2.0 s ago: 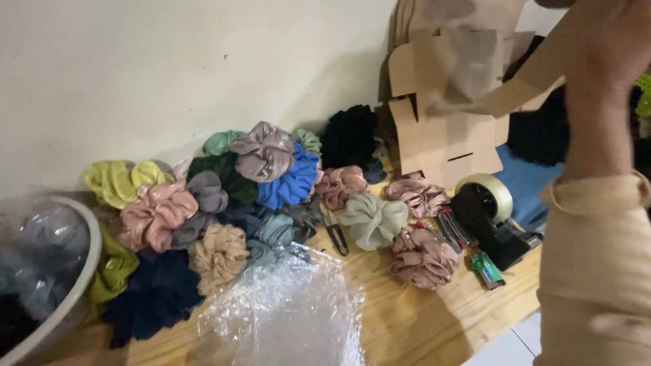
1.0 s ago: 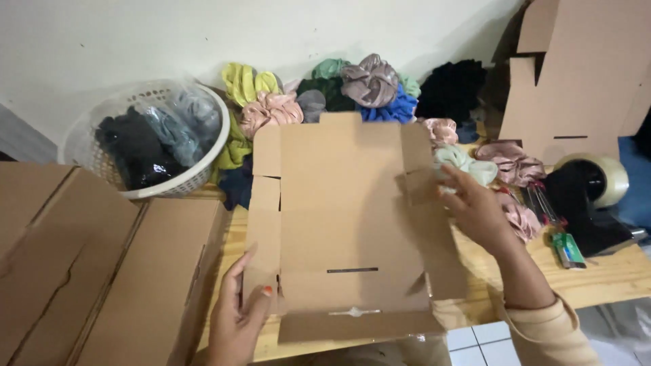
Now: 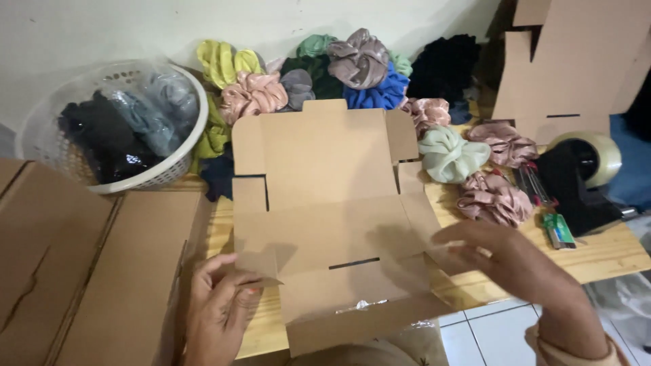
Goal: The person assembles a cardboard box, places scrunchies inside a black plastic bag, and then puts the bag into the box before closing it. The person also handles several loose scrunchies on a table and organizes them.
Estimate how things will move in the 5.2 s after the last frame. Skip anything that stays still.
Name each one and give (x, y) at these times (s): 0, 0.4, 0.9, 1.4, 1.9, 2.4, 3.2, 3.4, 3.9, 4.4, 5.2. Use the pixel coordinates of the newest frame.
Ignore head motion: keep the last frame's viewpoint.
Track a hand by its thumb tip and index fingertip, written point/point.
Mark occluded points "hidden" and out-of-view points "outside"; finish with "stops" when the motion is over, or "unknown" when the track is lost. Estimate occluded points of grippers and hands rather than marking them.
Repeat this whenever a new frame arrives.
brown cardboard mailer box: (336, 229) (334, 230) (333, 237) (339, 226) (342, 224) (340, 216) (338, 202) (328, 201) (322, 205) (323, 158) (348, 207)
blue scrunchie in clear bag: (142, 122) (142, 122) (142, 122) (142, 122) (142, 122) (142, 122) (142, 122) (142, 122) (142, 122) (145, 119) (299, 191)
left hand: (249, 290)/(258, 279) (241, 284)/(249, 269) (260, 287)/(274, 272) (292, 297)/(305, 278) (314, 329)/(301, 315) (296, 287)/(303, 266) (309, 289)/(300, 281) (309, 288)/(299, 280) (293, 265)/(289, 247) (277, 252)/(285, 237) (305, 284)/(296, 280)
right hand: (454, 256)/(435, 246) (472, 294)/(447, 243) (444, 256)/(436, 257) (431, 261)/(411, 258) (428, 294)/(412, 253) (418, 262)/(405, 242) (397, 271)/(388, 261) (383, 237)/(364, 218) (169, 110)/(164, 100) (118, 129)/(149, 89) (316, 183)/(300, 171)

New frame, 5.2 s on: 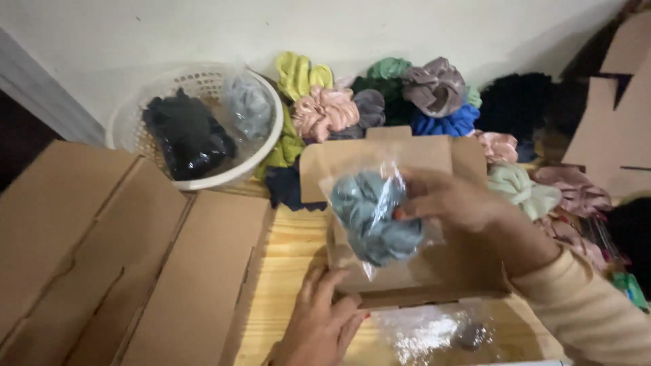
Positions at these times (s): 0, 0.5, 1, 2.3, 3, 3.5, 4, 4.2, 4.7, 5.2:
brown cardboard mailer box: (417, 239) (414, 223) (416, 223) (406, 186) (377, 220) (394, 221) (404, 222) (402, 220) (408, 226) (412, 234)
blue scrunchie in clear bag: (374, 217) (377, 253) (391, 238) (362, 255) (379, 264) (384, 266) (381, 265) (379, 264) (389, 267) (385, 272)
gray scrunchie in clear bag: (247, 105) (247, 105) (247, 105) (238, 105) (261, 74) (445, 206) (442, 240) (442, 271) (438, 263) (436, 273)
left hand: (366, 312)/(355, 305) (370, 311)/(361, 277) (368, 304)/(348, 256) (367, 284)/(360, 268) (358, 282)/(364, 269) (376, 309)/(367, 266) (374, 309)/(368, 265) (380, 315)/(370, 266) (368, 298)/(371, 270) (368, 306)/(363, 273)
right hand: (398, 213)/(378, 197) (388, 267)/(391, 265) (414, 233)/(402, 229) (211, 111)/(247, 109) (260, 82)/(276, 45) (472, 211)/(453, 180) (476, 261)/(458, 225) (487, 331)/(440, 271) (458, 287)/(427, 277) (449, 316)/(448, 247)

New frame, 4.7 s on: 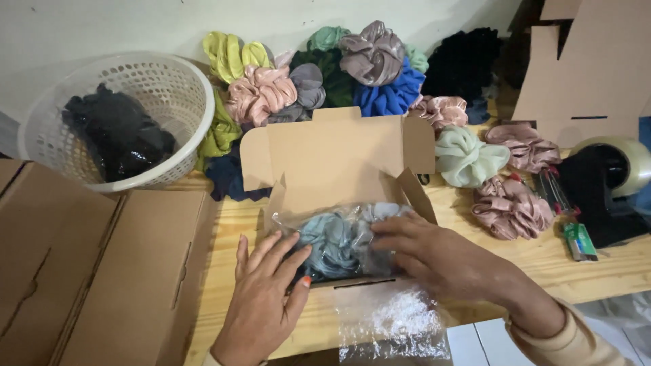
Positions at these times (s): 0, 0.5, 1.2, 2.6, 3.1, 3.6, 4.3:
brown cardboard mailer box: (344, 201) (353, 208) (342, 214) (337, 217) (336, 217) (342, 217) (336, 217)
blue scrunchie in clear bag: (328, 244) (325, 251) (308, 261) stops
gray scrunchie in clear bag: (384, 234) (388, 242) (375, 252) (378, 274) (388, 268) (396, 260) (380, 252)
left hand: (306, 277)/(311, 250) (309, 286)/(303, 253) (306, 299)/(285, 241) (373, 322)/(373, 226) (384, 318)/(384, 232) (386, 313)/(391, 228) (386, 299)/(382, 217)
right hand: (395, 256)/(367, 249) (397, 285)/(390, 217) (400, 236)/(385, 235) (383, 243)/(368, 227) (390, 241)/(385, 184) (419, 149)/(422, 125) (429, 185)/(416, 125)

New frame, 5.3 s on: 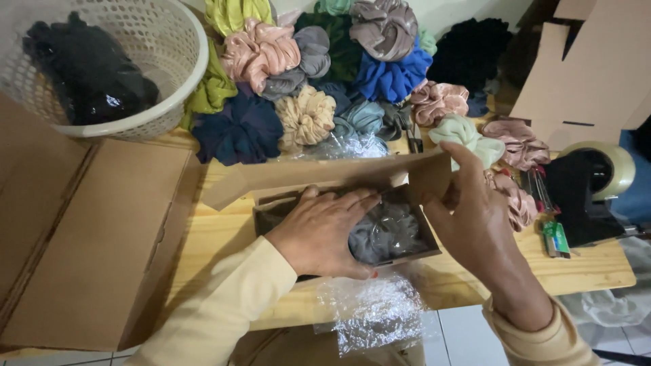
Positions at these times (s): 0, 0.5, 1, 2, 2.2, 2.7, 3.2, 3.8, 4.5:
brown cardboard mailer box: (341, 203) (334, 192) (331, 190) (325, 194) (323, 200) (318, 216) (327, 219) (338, 212) (342, 207)
gray scrunchie in clear bag: (387, 232) (361, 239) stops
left hand: (377, 275)/(377, 193) (367, 219)/(375, 192) (372, 223)/(367, 189) (315, 277)/(312, 247) (286, 259)/(273, 238) (276, 249)/(271, 227) (280, 248)/(266, 237) (279, 247)/(263, 245) (285, 251)/(259, 235)
right hand: (436, 198)/(446, 146) (424, 204)/(428, 178) (420, 200)/(421, 174) (396, 214)/(402, 165) (387, 234)/(364, 177) (234, 228)/(223, 179) (250, 183)/(242, 193) (254, 168)/(243, 185) (258, 166)/(245, 178)

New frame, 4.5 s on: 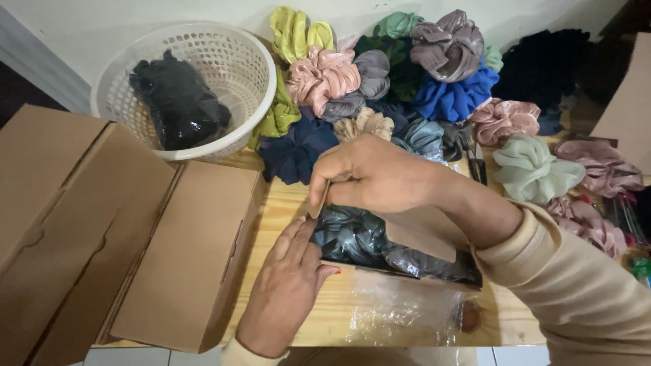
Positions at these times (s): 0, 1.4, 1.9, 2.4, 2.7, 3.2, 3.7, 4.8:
brown cardboard mailer box: (402, 234) (412, 246) (417, 233) (412, 223) (407, 219) (409, 216) (412, 219) (400, 213)
left hand: (341, 271)/(317, 253) (344, 265)/(311, 230) (364, 277)/(353, 265) (369, 257)/(361, 262) (355, 254)/(360, 253) (363, 257)/(363, 247) (378, 274)/(366, 240) (344, 253)/(312, 207)
right hand: (324, 193)/(313, 204) (351, 253)/(305, 188) (437, 274)/(419, 233) (424, 255)/(408, 234) (421, 250)/(406, 233) (422, 258)/(406, 237) (451, 266)/(455, 212) (471, 232)/(490, 186)

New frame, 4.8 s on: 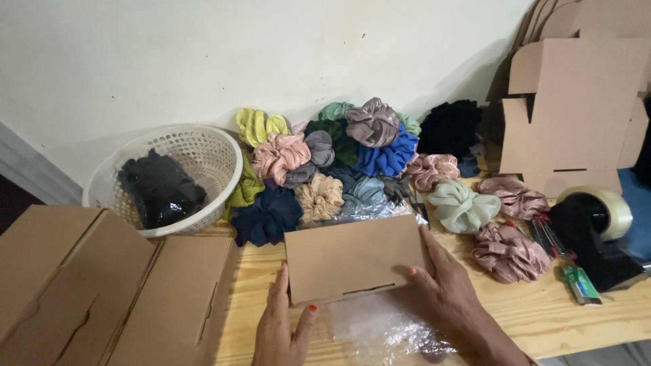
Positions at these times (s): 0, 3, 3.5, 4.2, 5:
brown cardboard mailer box: (356, 258) (148, 325) stops
brown cardboard mailer box: (575, 114) (591, 110) (648, 62) (376, 232) (356, 264)
right hand: (410, 264)/(424, 224) (532, 141)/(536, 133) outside (478, 240)/(472, 247) (427, 346)/(408, 297)

